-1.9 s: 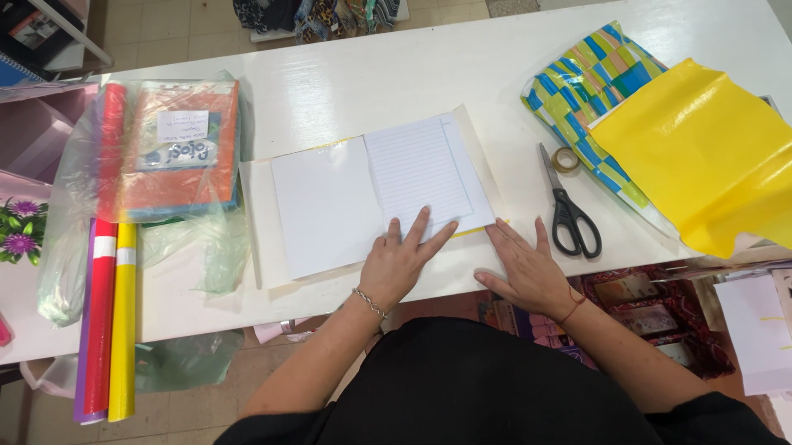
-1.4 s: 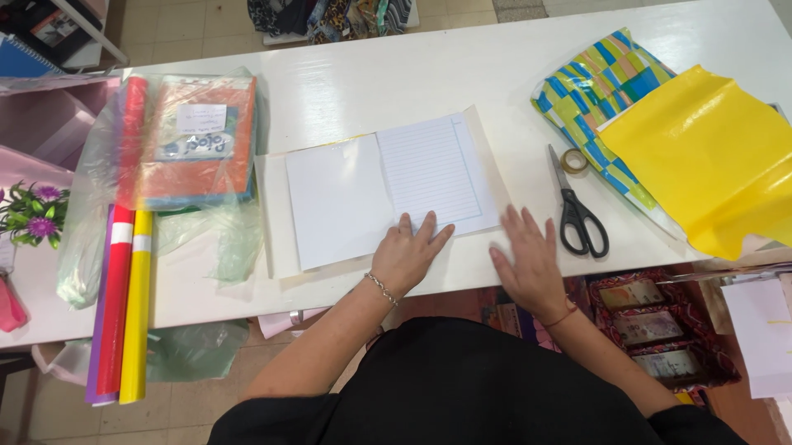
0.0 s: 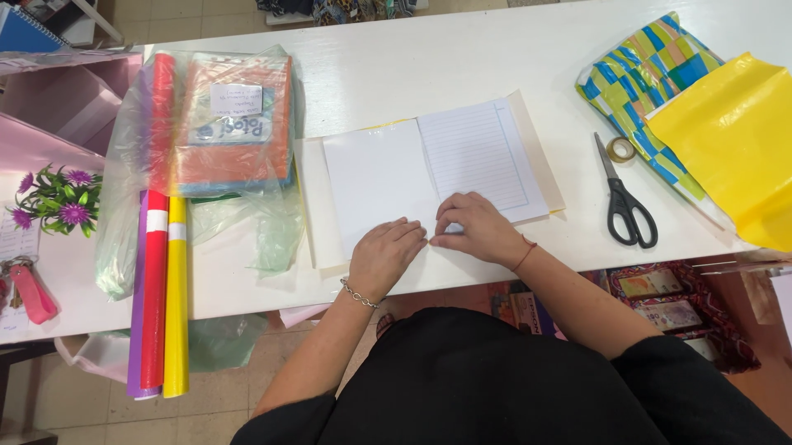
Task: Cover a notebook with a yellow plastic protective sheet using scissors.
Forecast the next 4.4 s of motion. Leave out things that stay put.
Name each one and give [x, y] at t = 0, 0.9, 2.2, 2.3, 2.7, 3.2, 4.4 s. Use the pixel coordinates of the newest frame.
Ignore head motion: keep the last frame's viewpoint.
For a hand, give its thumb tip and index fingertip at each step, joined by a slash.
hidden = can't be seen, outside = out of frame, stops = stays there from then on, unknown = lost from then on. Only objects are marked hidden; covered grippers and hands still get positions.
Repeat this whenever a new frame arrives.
left hand: [424, 240]/[423, 231] [408, 252]/[399, 247] [379, 250]/[365, 250] [378, 249]/[365, 251] [371, 252]/[359, 251] [349, 258]/[339, 258] [438, 281]/[423, 244]
right hand: [435, 243]/[440, 237] [429, 238]/[441, 236] [420, 240]/[429, 234] [413, 241]/[428, 234] [394, 246]/[427, 234] [396, 248]/[428, 233] [446, 252]/[440, 240]

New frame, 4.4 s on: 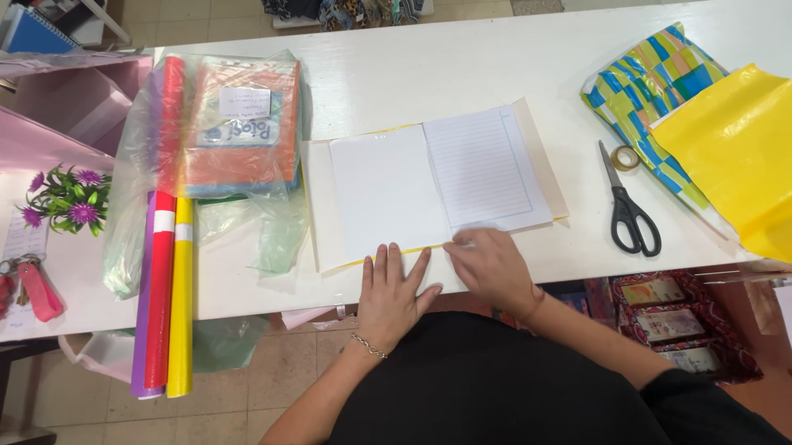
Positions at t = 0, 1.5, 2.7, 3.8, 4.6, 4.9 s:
left hand: [441, 287]/[427, 249] [393, 289]/[376, 257] [399, 311]/[389, 288] [390, 302]/[393, 298] [396, 323]/[399, 315] [427, 274]/[420, 271]
right hand: [449, 258]/[443, 246] [462, 257]/[450, 242] [479, 304]/[468, 307] [470, 317]/[462, 320] [416, 324]/[411, 314] [443, 265]/[440, 256]

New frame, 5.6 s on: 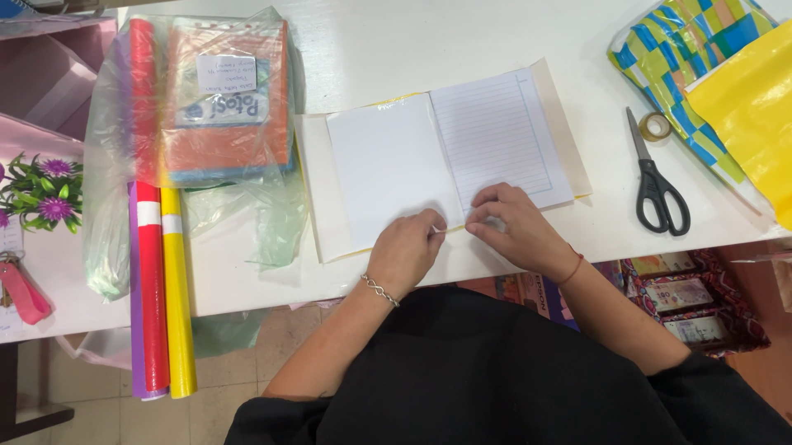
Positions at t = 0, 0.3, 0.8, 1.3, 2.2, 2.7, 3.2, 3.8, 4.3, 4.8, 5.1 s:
left hand: [439, 236]/[440, 227] [443, 235]/[440, 232] [439, 232]/[434, 235] [439, 232]/[433, 235] [436, 231]/[431, 233] [437, 232]/[430, 234] [425, 227]/[404, 229] [453, 257]/[451, 226] [440, 250]/[445, 226] [405, 248]/[413, 233] [420, 233]/[427, 224]
right hand: [470, 228]/[471, 225] [467, 228]/[470, 225] [462, 225]/[464, 222] [463, 225]/[463, 222] [461, 226]/[463, 220] [463, 225]/[465, 219] [464, 224]/[468, 214] [454, 250]/[453, 226] [455, 253]/[455, 221] [471, 229]/[472, 215] [444, 233]/[449, 210]

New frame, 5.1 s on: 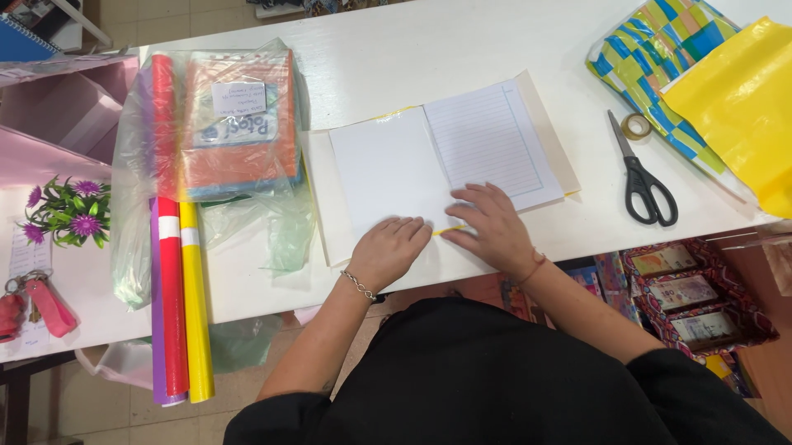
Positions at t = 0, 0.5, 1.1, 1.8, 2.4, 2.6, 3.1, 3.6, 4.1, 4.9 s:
black-handled scissors: [635, 169] [635, 169] [641, 168] [585, 220] [463, 319] [439, 314] [433, 314] [435, 317] [415, 279] [475, 294]
small clear tape roll: hidden hidden [366, 305] [364, 323] [373, 336] [371, 336] [369, 332] [377, 337] [409, 334] [404, 317]
left hand: [420, 235]/[427, 227] [362, 314]/[367, 313] [359, 306]/[362, 313] [360, 310]/[368, 308] [362, 319]/[370, 314] [363, 320]/[365, 317] [364, 319]/[369, 315] [380, 332]/[383, 325] [424, 345]/[412, 317] [406, 317]/[417, 319]
right hand: [443, 233]/[446, 211] [467, 243]/[467, 232] [643, 197]/[667, 201] [563, 272]/[565, 268] [468, 353]/[501, 329] [443, 347]/[479, 319] [433, 347]/[468, 319] [448, 356]/[476, 338] [408, 322]/[419, 306] [483, 332]/[513, 316]

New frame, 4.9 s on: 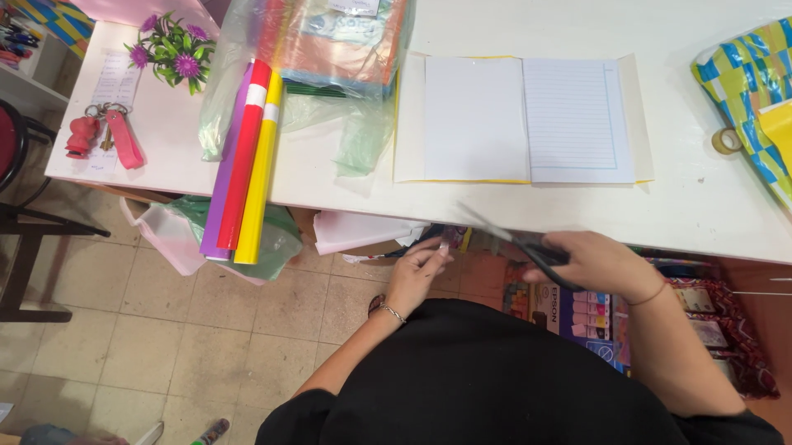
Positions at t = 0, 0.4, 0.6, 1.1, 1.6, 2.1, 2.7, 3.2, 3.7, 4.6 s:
black-handled scissors: [522, 244] [513, 254] [504, 252] [492, 245] [485, 217] [514, 186] [536, 256] [537, 224] [505, 225] [505, 197]
small clear tape roll: [442, 252] [441, 267] [441, 268] [474, 282] [473, 257] [468, 258] [466, 263] [501, 273] [501, 259] [486, 256]
left hand: [446, 251]/[452, 259] [444, 251]/[445, 248] [444, 252]/[445, 249] [478, 279]/[480, 266] [479, 257]/[461, 250] [471, 250]/[473, 259] [473, 251]/[472, 247] [514, 284]/[512, 264] [508, 270]/[505, 266] [491, 255]/[492, 259]
right hand: [523, 277]/[555, 272] [520, 281]/[549, 276] [517, 278]/[545, 274] [489, 280]/[499, 267] [496, 242]/[499, 224] [509, 223]/[527, 211] [549, 280]/[575, 273] [523, 268]/[529, 259] [517, 250]/[518, 231] [519, 226]/[531, 205]

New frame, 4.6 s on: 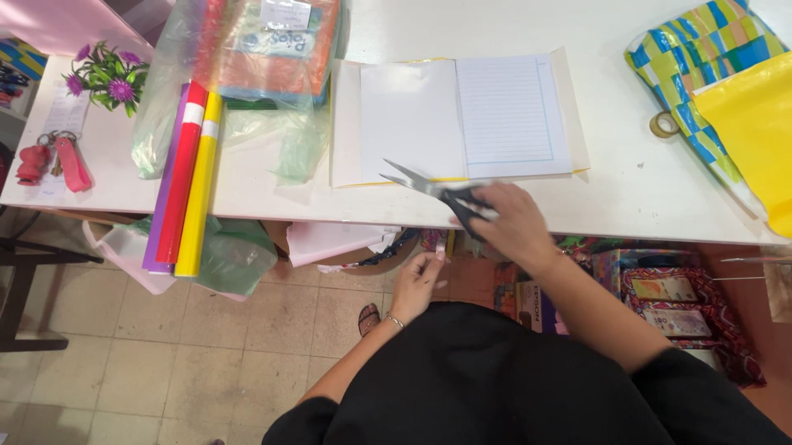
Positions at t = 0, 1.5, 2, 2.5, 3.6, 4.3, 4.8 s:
black-handled scissors: [445, 195] [484, 235] [483, 223] [468, 206] [542, 258] [523, 231] [511, 214]
small clear tape roll: [439, 256] [458, 268] [467, 256] [470, 256] [468, 284] [506, 273] [496, 254]
left hand: [442, 255]/[447, 259] [465, 279]/[455, 252] [473, 265]/[472, 264] [472, 256]/[477, 259] [472, 269]/[470, 266] [519, 289]/[499, 246] [499, 262]/[499, 261]
right hand: [462, 223]/[471, 202] [471, 260]/[477, 252] [476, 241]/[498, 237] [481, 222]/[492, 210] [557, 286]/[584, 279] [514, 257]/[521, 247] [515, 231]/[527, 222]

